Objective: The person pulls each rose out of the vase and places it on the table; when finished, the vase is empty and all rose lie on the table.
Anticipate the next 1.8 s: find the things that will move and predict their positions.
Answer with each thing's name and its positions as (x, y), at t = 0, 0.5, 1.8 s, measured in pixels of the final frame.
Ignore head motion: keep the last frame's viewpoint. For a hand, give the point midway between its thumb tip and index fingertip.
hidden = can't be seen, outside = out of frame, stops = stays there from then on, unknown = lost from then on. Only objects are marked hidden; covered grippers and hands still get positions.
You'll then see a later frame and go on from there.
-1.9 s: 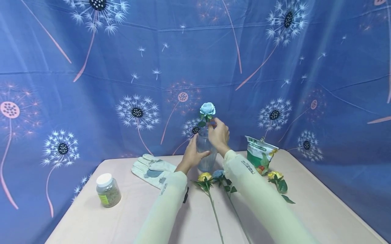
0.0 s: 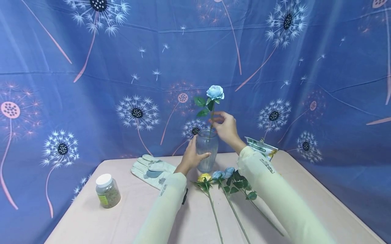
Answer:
light blue rose with leafy stem: (214, 96) (224, 87) (214, 140)
right hand: (214, 117) (219, 108) (215, 172)

